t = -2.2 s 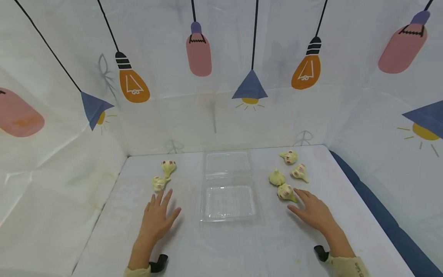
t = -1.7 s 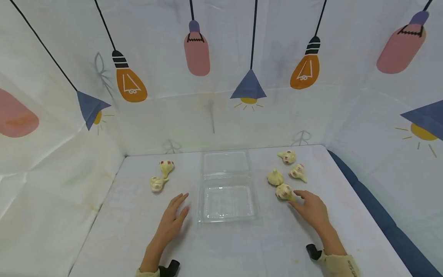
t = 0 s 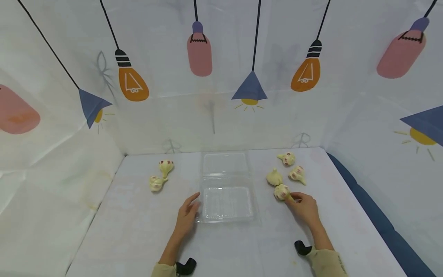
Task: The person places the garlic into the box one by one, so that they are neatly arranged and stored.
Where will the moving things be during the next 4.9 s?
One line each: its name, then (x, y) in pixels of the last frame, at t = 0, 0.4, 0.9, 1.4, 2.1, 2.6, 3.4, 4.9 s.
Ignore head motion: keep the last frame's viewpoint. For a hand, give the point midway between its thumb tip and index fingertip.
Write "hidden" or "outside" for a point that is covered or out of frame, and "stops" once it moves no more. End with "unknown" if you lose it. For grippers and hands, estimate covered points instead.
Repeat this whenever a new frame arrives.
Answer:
garlic bulb: (282, 192) (280, 192) (280, 193) (277, 194) (264, 186) (254, 186) (234, 186) (211, 190)
right hand: (291, 200) (291, 202) (291, 200) (288, 191) (272, 183) (260, 181) (236, 181) (210, 183)

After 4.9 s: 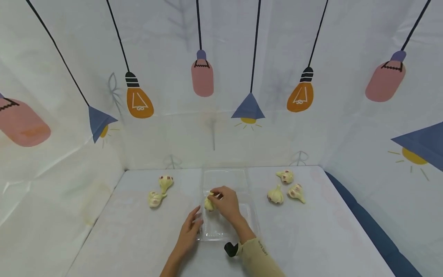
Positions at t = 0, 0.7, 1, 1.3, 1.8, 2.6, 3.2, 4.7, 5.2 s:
right hand: (209, 197) (206, 200) (207, 201) (207, 202) (207, 203) (208, 206) (227, 203) (285, 188) (281, 189)

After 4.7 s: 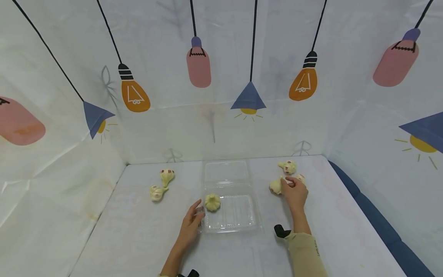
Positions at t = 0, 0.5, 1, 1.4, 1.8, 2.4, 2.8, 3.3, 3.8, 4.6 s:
garlic bulb: (276, 186) (275, 186) (274, 187) (273, 187) (272, 184) (264, 184) (257, 184) (249, 187) (244, 191) (235, 199)
right hand: (287, 180) (283, 181) (280, 180) (279, 181) (277, 179) (267, 178) (260, 179) (251, 182) (245, 187) (234, 195)

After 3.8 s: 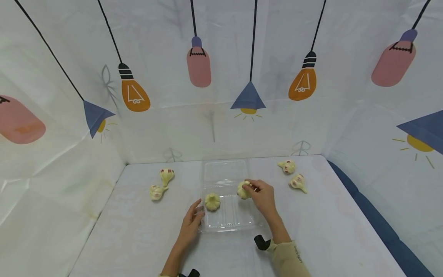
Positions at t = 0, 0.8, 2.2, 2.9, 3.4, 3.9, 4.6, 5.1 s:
garlic bulb: (244, 190) (235, 198) (228, 200) stops
right hand: (245, 186) (234, 194) (228, 197) stops

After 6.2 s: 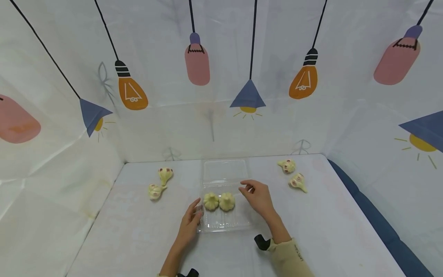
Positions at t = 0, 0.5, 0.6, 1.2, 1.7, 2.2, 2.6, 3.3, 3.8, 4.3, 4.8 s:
garlic bulb: (298, 181) (298, 181) (298, 181) (298, 181) (298, 181) (298, 181) (298, 181) (295, 181) (292, 179) (284, 185) (275, 184)
right hand: (241, 189) (266, 183) (271, 182) (297, 179) (311, 183) (311, 188) (310, 191) (306, 192) (304, 190) (298, 181) (287, 178)

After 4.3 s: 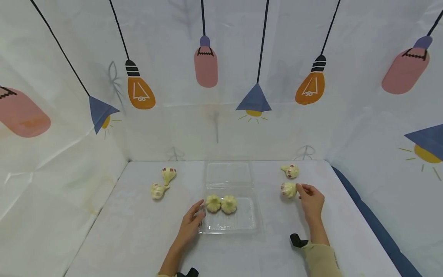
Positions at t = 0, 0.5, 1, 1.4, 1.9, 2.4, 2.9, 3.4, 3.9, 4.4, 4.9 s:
garlic bulb: (289, 189) (280, 188) (275, 189) (268, 189) (260, 191) (253, 193) (249, 195) (247, 198) stops
right hand: (302, 186) (291, 183) (283, 183) (275, 184) (266, 186) (258, 188) (253, 191) (251, 192) (249, 194) stops

